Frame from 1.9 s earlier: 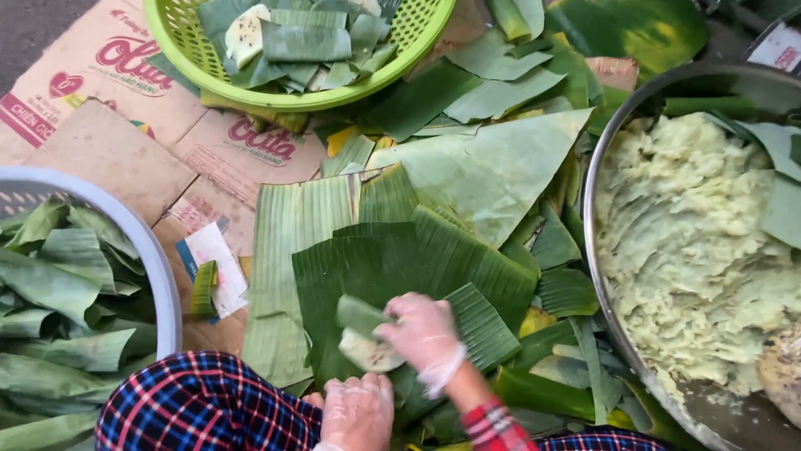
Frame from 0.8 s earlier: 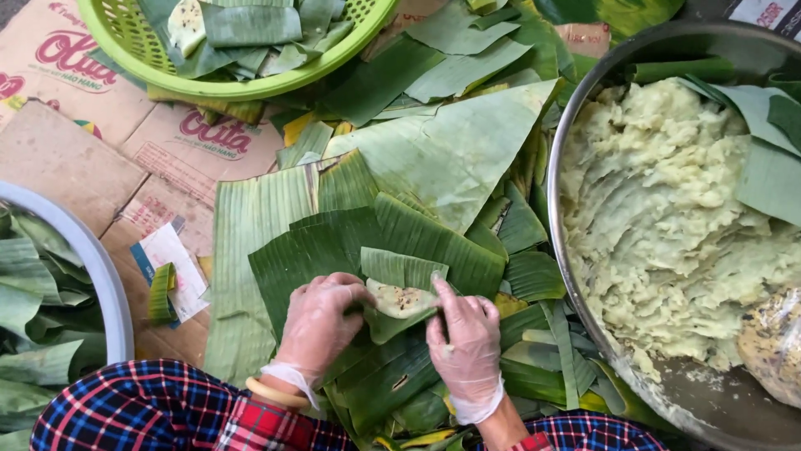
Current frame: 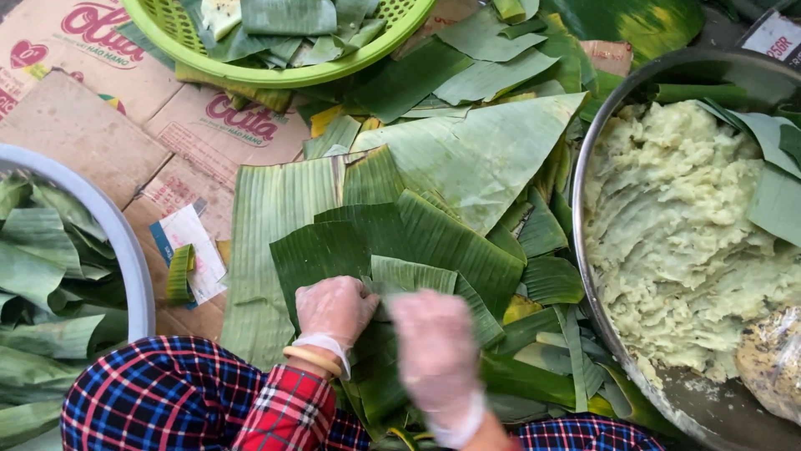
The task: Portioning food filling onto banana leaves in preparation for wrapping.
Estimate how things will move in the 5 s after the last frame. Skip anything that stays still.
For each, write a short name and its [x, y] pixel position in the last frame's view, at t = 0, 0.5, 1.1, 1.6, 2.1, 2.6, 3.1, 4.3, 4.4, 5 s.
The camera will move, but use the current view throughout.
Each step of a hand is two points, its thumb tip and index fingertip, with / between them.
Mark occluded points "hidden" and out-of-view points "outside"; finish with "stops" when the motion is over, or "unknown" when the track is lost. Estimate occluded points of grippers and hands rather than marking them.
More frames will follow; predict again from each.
folded banana leaf parcel with dough: [400, 286] [398, 296] [393, 293] [387, 287] [384, 291] [381, 293] stops
left hand: [370, 299]/[358, 304] [358, 302]/[351, 304] [360, 305]/[351, 308] [363, 309]/[352, 309] [368, 307]/[358, 310] [368, 308]/[357, 310] [373, 307]/[359, 309] [374, 311]/[360, 309] [373, 309]/[360, 309] [349, 303]/[349, 309]
right hand: [409, 312]/[399, 291] [361, 268]/[376, 225] [377, 254]/[395, 210] [372, 261]/[389, 217] [374, 263]/[386, 221] stops

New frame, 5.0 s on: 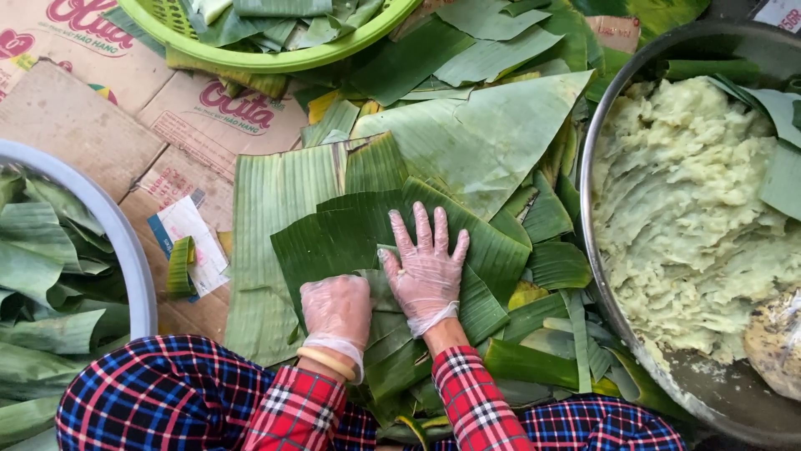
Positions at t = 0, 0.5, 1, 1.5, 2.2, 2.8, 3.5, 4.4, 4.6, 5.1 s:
folded banana leaf parcel with dough: [384, 286] [385, 285] [388, 285] [390, 284] [389, 284] [404, 280] [409, 282] [413, 188] outside outside
dark green banana leaf piece: [313, 257] [313, 257] [313, 257] [313, 257] [313, 257] [313, 257] [313, 257] [313, 257] [313, 257] [372, 271]
left hand: [353, 293]/[353, 299] [348, 293]/[353, 300] [374, 294]/[370, 287] [383, 297]/[374, 291] [386, 299]/[376, 293] [387, 300]/[377, 296] [446, 348]/[432, 365] [392, 190]/[387, 176] outside [323, 241]/[325, 180]
right hand: [384, 254]/[392, 213] [385, 253]/[394, 213] [383, 254]/[392, 215] [382, 254]/[391, 215] [382, 255]/[391, 216] [382, 265]/[394, 219] [440, 306]/[441, 274] [480, 370]/[476, 342] [484, 361]/[482, 326] [512, 333]/[522, 292]

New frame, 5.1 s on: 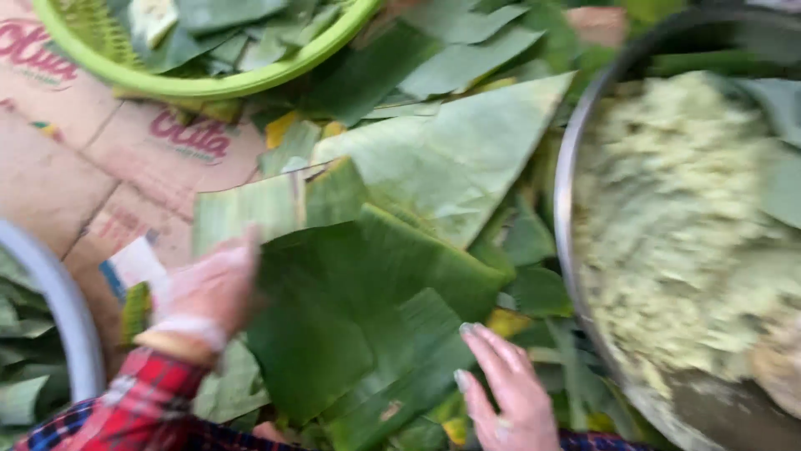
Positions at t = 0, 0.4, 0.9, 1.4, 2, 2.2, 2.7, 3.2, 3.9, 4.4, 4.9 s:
dark green banana leaf piece: [307, 326] [349, 372] [350, 344] [357, 338] stops
portion of pale dough: hidden hidden hidden [471, 370] [368, 304] [372, 308] [372, 308] [379, 303] [376, 309] [388, 314] [364, 334]
left hand: [259, 291]/[253, 224] [291, 297]/[293, 281] [314, 295]/[296, 243] [344, 324]/[354, 298] [356, 319]/[352, 300] [348, 307]/[352, 302] [356, 313]/[359, 297] [365, 316]/[362, 303] [364, 321]/[367, 306] [373, 314]/[374, 304] [354, 329]/[355, 312]
right hand: [468, 375]/[472, 330] [591, 283]/[586, 281] [604, 341]/[602, 310] [501, 351]/[478, 366] [380, 336]/[373, 283] [370, 331]/[363, 305] [379, 318]/[375, 300] [378, 319]/[373, 297] [387, 320]/[379, 293] [395, 347]/[387, 326] outside

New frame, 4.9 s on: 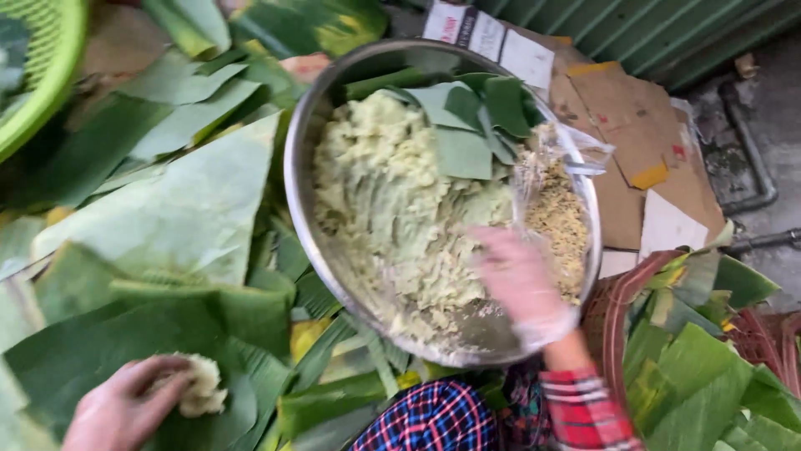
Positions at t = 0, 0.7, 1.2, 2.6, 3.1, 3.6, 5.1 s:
dark green banana leaf piece: [156, 376] [156, 376] [156, 376] [156, 376] [156, 376] [156, 376] [135, 420]
portion of pale dough: [198, 385] [215, 359] [206, 364] [197, 362] [202, 363] [154, 367] [211, 357]
left hand: [183, 384]/[183, 368] [195, 364]/[197, 344] [182, 371]/[181, 359] [182, 366]/[177, 348] [191, 375]/[190, 364] [74, 389]/[78, 355] [46, 361]/[48, 340]
right hand: [476, 257]/[469, 225] [562, 247]/[552, 238] [349, 323]/[308, 318] [218, 392]/[196, 343] [221, 376]/[205, 361] [151, 358]/[140, 303] [104, 377]/[82, 328]

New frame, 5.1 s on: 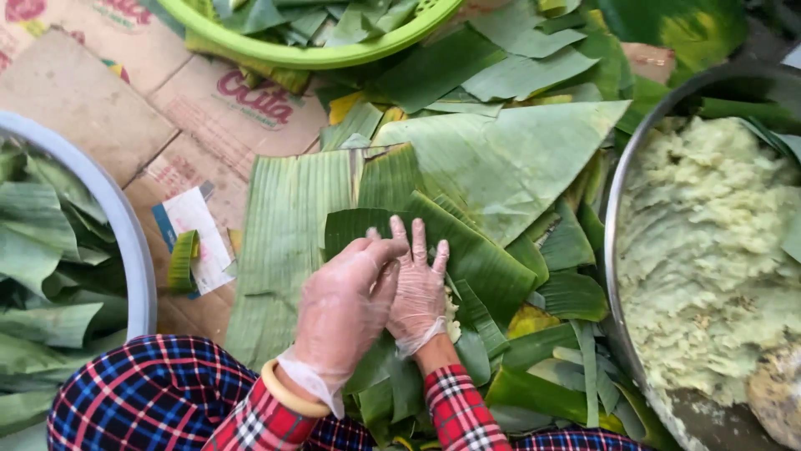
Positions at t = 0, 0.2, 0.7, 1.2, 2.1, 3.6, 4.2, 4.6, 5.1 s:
dark green banana leaf piece: [394, 338] [412, 347] stops
portion of pale dough: [447, 316] [415, 340] [416, 310] [417, 286] hidden hidden hidden hidden hidden
left hand: [395, 267]/[403, 250] [384, 286]/[386, 286] [400, 295]/[409, 263] [400, 291]/[408, 268] [397, 275]/[401, 257] [401, 291]/[403, 285] [398, 291]/[403, 289] stops
right hand: [367, 278]/[373, 231] [410, 314]/[410, 271] [392, 341]/[412, 292] [396, 318]/[407, 275] [379, 273]/[381, 232] [382, 294]/[386, 250] stops

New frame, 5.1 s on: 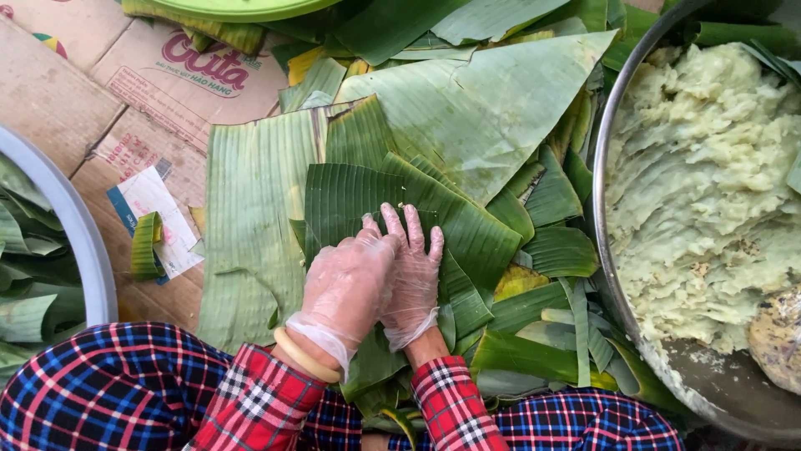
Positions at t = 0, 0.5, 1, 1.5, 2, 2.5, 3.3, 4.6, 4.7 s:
portion of pale dough: hidden hidden hidden hidden [411, 295] [390, 289] [421, 290] [403, 288] [403, 288]
left hand: [379, 259]/[388, 255] [381, 260]/[391, 252] [383, 261]/[394, 251] [386, 267]/[392, 256] [388, 249]/[391, 224] [359, 251]/[358, 248] [349, 219]/[361, 202] [360, 236]/[359, 245] [371, 261]/[365, 264]
right hand: [365, 256]/[362, 217] [363, 257]/[362, 217] [365, 257]/[364, 218] [365, 260]/[362, 216] [424, 239]/[416, 209] [389, 255]/[382, 218] [352, 263]/[356, 218] [655, 416]/[646, 381] [599, 385]/[588, 349]

